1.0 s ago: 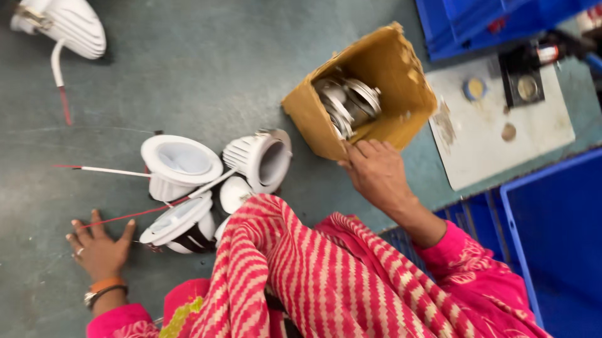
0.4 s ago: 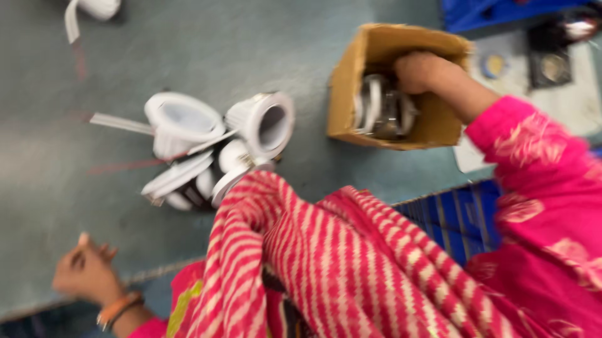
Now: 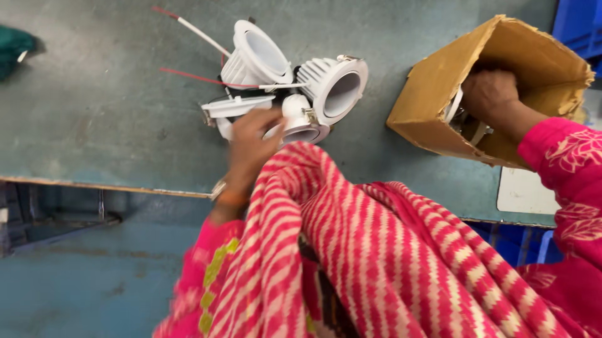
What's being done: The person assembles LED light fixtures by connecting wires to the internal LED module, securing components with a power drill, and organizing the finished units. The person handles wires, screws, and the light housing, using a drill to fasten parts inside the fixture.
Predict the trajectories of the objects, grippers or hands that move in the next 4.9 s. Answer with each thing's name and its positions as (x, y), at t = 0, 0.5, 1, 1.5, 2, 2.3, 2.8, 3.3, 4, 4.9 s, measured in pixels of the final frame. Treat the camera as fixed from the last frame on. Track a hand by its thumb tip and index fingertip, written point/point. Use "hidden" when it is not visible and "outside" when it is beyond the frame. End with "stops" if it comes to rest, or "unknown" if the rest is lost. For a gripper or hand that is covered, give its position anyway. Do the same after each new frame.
small open brown cardboard box: (489, 94) (489, 89) (452, 96) stops
white cloth: hidden outside outside outside outside outside (197, 170) (283, 300) outside outside
left hand: (283, 119)/(275, 111) (350, 65)/(350, 39) (240, 87)/(231, 62) (23, 76)/(14, 75) outside (13, 40)/(10, 41) (176, 146)/(190, 134) (256, 307)/(293, 276) outside/(312, 336) (303, 290)/(315, 284)
right hand: (465, 92)/(469, 94) (456, 87)/(458, 79) (457, 74)/(449, 53) (272, 114)/(254, 82) (248, 136)/(242, 110) (154, 103)/(156, 84) (254, 169)/(267, 149) (295, 293)/(294, 286) outside/(318, 334) outside/(340, 328)

